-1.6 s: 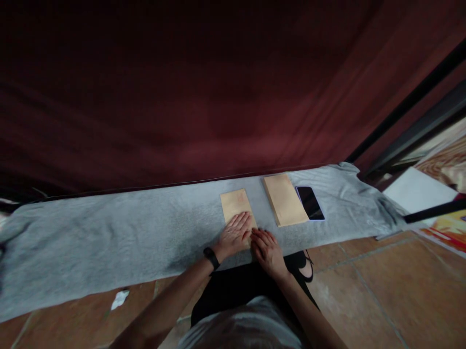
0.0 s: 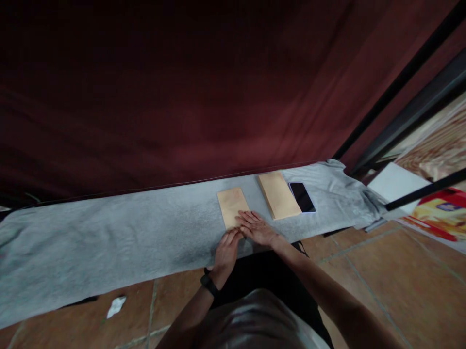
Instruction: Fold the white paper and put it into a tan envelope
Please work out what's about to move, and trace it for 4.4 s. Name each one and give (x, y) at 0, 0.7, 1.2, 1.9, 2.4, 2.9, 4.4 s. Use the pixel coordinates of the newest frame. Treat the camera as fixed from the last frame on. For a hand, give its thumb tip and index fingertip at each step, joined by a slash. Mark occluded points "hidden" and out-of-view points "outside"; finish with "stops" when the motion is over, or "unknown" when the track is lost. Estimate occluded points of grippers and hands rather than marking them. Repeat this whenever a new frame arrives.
tan envelope: (235, 211) (237, 212) (236, 211) (238, 208) (247, 212) (244, 210) (243, 208)
left hand: (236, 243)/(243, 234) (234, 248)/(244, 237) (236, 248)/(245, 236) (239, 228)/(234, 215) (248, 232)/(250, 221) (245, 237)/(253, 231) (255, 242)/(258, 228)
right hand: (242, 230)/(237, 220) (237, 209)/(239, 199) (245, 244)/(245, 228) (245, 235)/(244, 221) (252, 225)/(247, 230) (259, 235)/(251, 239) (264, 236)/(255, 229)

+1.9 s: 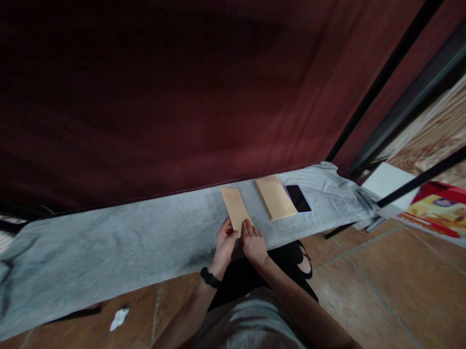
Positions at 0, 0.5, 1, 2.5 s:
left hand: (238, 228)/(233, 217) (247, 232)/(249, 222) (245, 238)/(251, 231) (254, 242)/(257, 229)
right hand: (245, 236)/(243, 222) (250, 225)/(246, 231) (257, 234)/(250, 239) (262, 236)/(254, 230)

